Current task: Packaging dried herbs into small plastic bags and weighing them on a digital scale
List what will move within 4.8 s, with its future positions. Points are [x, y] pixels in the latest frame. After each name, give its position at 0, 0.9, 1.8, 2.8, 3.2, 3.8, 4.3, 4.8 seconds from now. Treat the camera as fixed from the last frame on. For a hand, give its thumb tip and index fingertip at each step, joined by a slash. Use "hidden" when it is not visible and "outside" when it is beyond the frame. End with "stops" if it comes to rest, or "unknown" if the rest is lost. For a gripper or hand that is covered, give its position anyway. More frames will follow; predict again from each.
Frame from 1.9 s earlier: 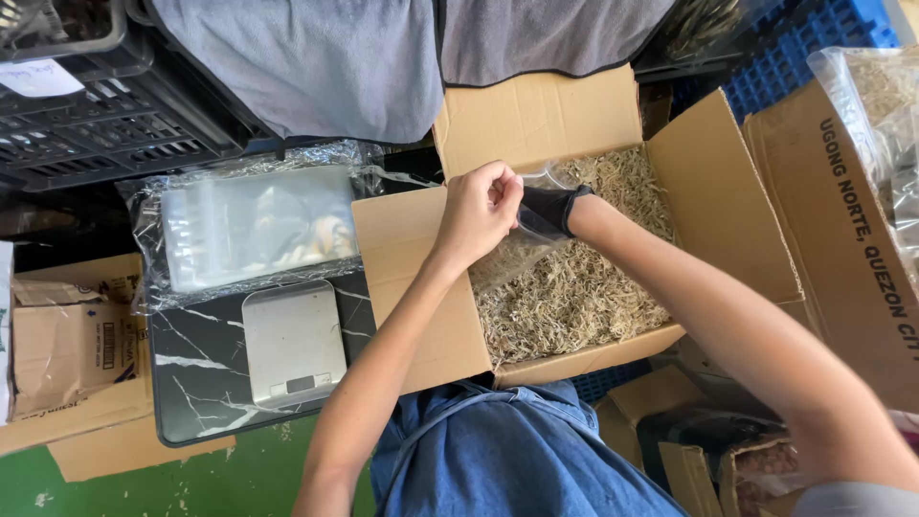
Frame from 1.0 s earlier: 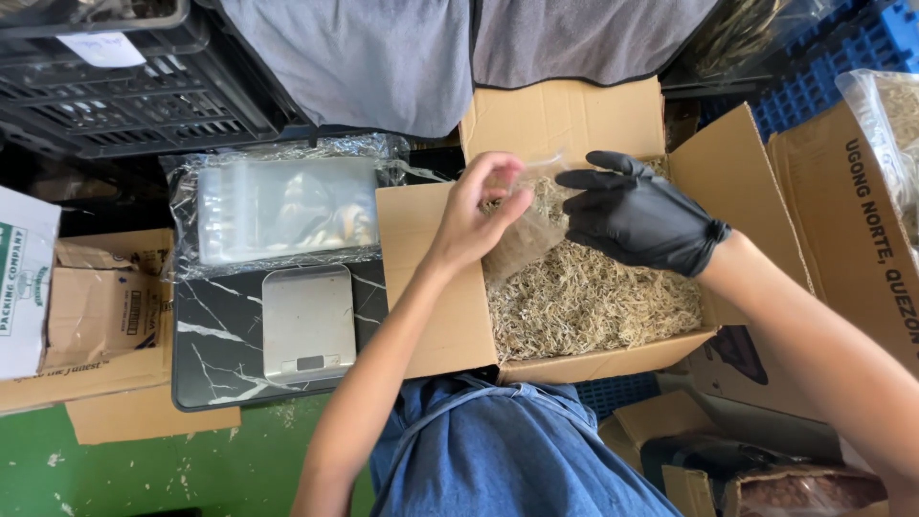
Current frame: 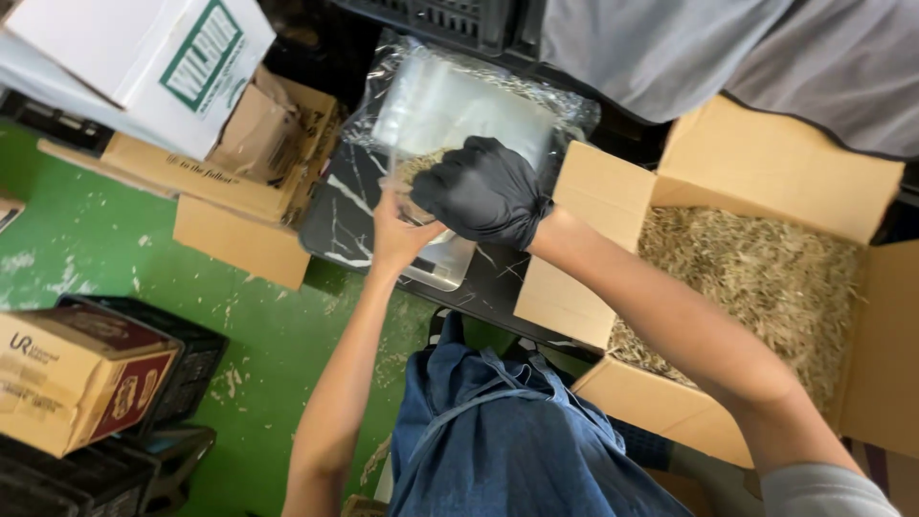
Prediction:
left hand: [456, 216]/[418, 173] [394, 250]/[343, 208] [391, 247]/[353, 213] [588, 331]/[609, 302] [590, 340]/[613, 303] [597, 359]/[627, 332] [582, 362]/[644, 320] [606, 362]/[626, 298]
right hand: [412, 195]/[441, 194] [504, 211]/[504, 206] [533, 127]/[527, 147] [632, 295]/[725, 257] [689, 289]/[697, 263] [674, 280]/[709, 236] [700, 277]/[693, 261] [703, 276]/[701, 251]

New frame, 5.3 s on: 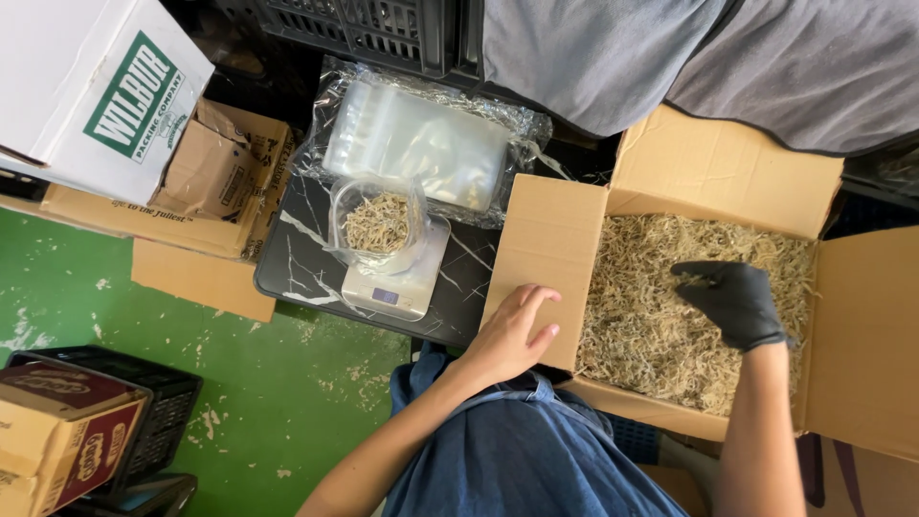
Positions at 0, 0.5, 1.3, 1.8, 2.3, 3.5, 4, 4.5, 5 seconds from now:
handful of dried herbs: hidden [669, 284] [658, 284] [656, 284] [676, 292] [486, 216] [363, 241] [355, 254] [348, 258]
left hand: [554, 328]/[556, 305] [549, 295]/[559, 297] [553, 298]/[566, 297] [548, 296]/[562, 295] [547, 297]/[560, 296] [372, 290]/[393, 262] [261, 376]/[274, 349] [268, 370]/[279, 346] [268, 367]/[278, 345]
right hand: [677, 291]/[674, 269] [657, 290]/[648, 267] [680, 252]/[655, 260] [654, 265]/[650, 246] [681, 254]/[684, 273] [487, 178]/[509, 205] [344, 205]/[378, 226] [328, 215]/[362, 236] [322, 217]/[356, 241]

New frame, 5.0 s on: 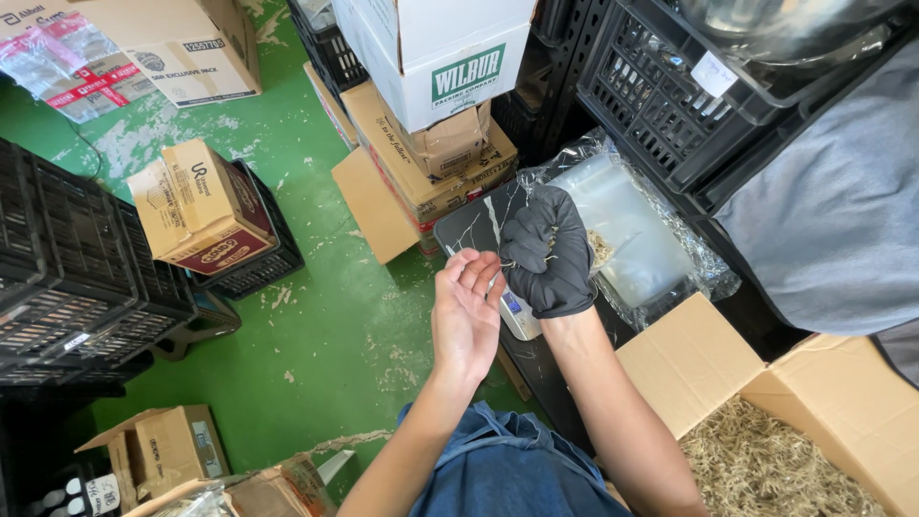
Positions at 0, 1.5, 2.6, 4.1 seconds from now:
handful of dried herbs: [547, 244] [529, 238] [522, 237] [577, 247]
left hand: [458, 263]/[472, 256] [446, 260]/[460, 254] [446, 257]/[458, 252] [469, 247]/[479, 243]
right hand: [556, 207]/[562, 238] [528, 190]/[532, 222] [521, 188]/[527, 222] [579, 187]/[580, 218]

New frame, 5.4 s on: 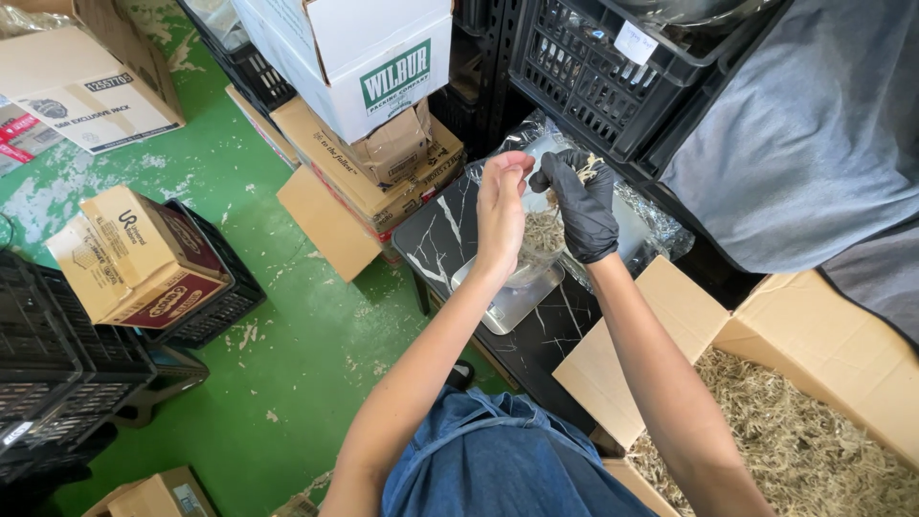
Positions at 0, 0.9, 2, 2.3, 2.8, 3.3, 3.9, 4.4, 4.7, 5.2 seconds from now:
left hand: [515, 171]/[525, 159] [512, 171]/[522, 163] [508, 165]/[521, 160] [510, 165]/[525, 160] [507, 170]/[525, 166] [452, 239]/[460, 236] [486, 295]/[483, 296] [563, 223]/[561, 222] [590, 238]/[596, 234] [608, 270]/[616, 266]
right hand: [538, 154]/[534, 183] [543, 158]/[536, 188] [553, 168]/[538, 187] [540, 197]/[541, 186] [575, 180]/[567, 179] [588, 196]/[577, 203] [667, 250]/[650, 255] [697, 394]/[719, 374] [623, 436]/[640, 418] [704, 376]/[709, 374]

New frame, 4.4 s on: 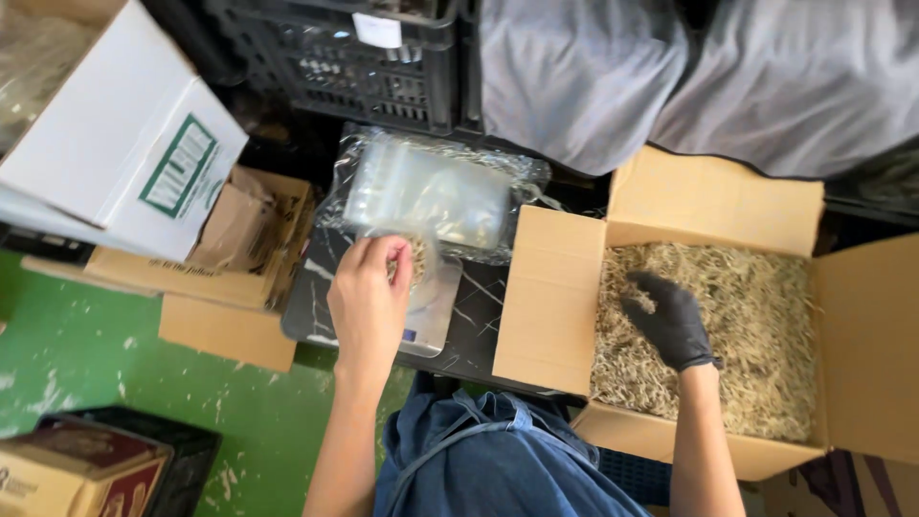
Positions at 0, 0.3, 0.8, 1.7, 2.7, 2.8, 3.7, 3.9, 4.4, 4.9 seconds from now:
left hand: [407, 250]/[404, 252] [441, 247]/[444, 240] [465, 281]/[471, 271] [365, 287]/[362, 270] [522, 277]/[527, 266] [528, 278]/[531, 271] [556, 296]/[561, 293] [560, 295]/[566, 292] [563, 294]/[566, 290] [573, 297]/[576, 294]
right hand: [618, 302]/[625, 273] [589, 362]/[594, 336] [616, 279]/[620, 273] [550, 238]/[539, 216] [563, 288]/[574, 250] [577, 282]/[587, 258] [629, 325]/[620, 279] [650, 309]/[647, 271] [662, 305]/[657, 287] [663, 298]/[652, 286]

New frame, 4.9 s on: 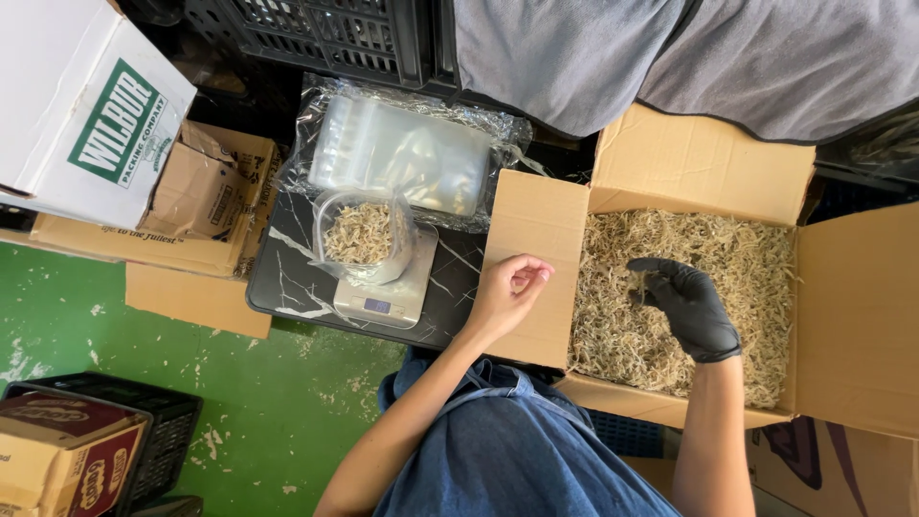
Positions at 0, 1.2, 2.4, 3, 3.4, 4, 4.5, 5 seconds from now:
left hand: [551, 275]/[554, 272] [512, 272]/[518, 273] [464, 281]/[471, 273] [482, 292]/[485, 285] [590, 314]/[595, 310] [534, 299]/[536, 291] [403, 291]/[317, 256] [394, 247]/[360, 223]
right hand: [645, 276]/[633, 262] [621, 292]/[612, 277] [385, 212]/[365, 197] [500, 214]/[485, 198] [619, 304]/[622, 276] [559, 250]/[554, 237] [382, 276]/[366, 232] [391, 279]/[375, 239]

